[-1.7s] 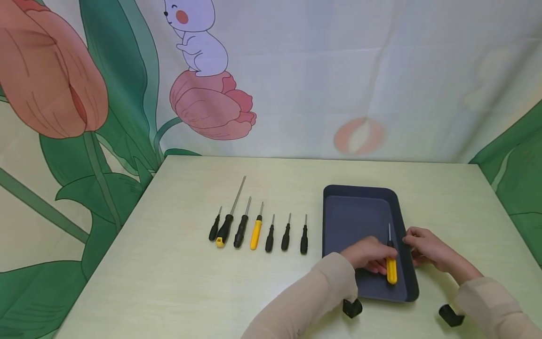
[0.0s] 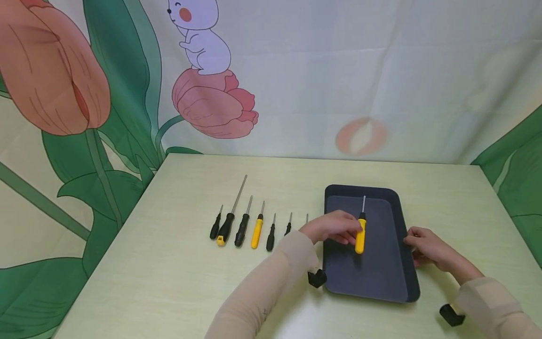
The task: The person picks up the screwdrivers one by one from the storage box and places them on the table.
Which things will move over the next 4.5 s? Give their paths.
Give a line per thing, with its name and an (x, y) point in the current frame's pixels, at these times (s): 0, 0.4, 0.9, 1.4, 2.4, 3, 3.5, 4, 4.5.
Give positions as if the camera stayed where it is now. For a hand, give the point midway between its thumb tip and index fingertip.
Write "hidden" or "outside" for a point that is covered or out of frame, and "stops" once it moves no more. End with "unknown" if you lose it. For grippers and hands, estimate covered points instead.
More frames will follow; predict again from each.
yellow-handled screwdriver: (362, 229) (353, 224) (337, 220) (322, 217) (295, 211) (279, 208) (267, 206) (254, 205) (239, 202)
left hand: (346, 224) (338, 221) (324, 217) (311, 214) (286, 209) (272, 205) (262, 203) (251, 201) (237, 200)

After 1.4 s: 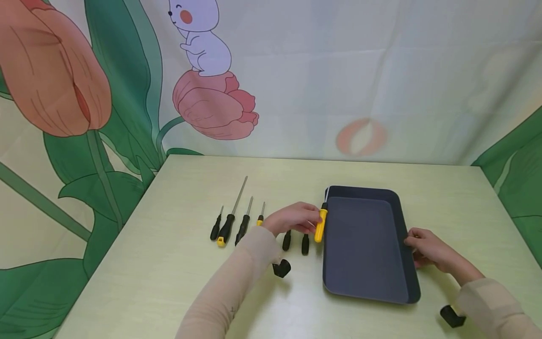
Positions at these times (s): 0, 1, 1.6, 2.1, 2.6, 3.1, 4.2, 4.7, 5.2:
yellow-handled screwdriver: (323, 218) (296, 212) (279, 209) (267, 207) (255, 206) (240, 203) (216, 208) (212, 214) (210, 217)
left hand: (311, 215) (287, 210) (273, 206) (263, 204) (252, 202) (238, 201) (216, 205) (213, 209) (211, 213)

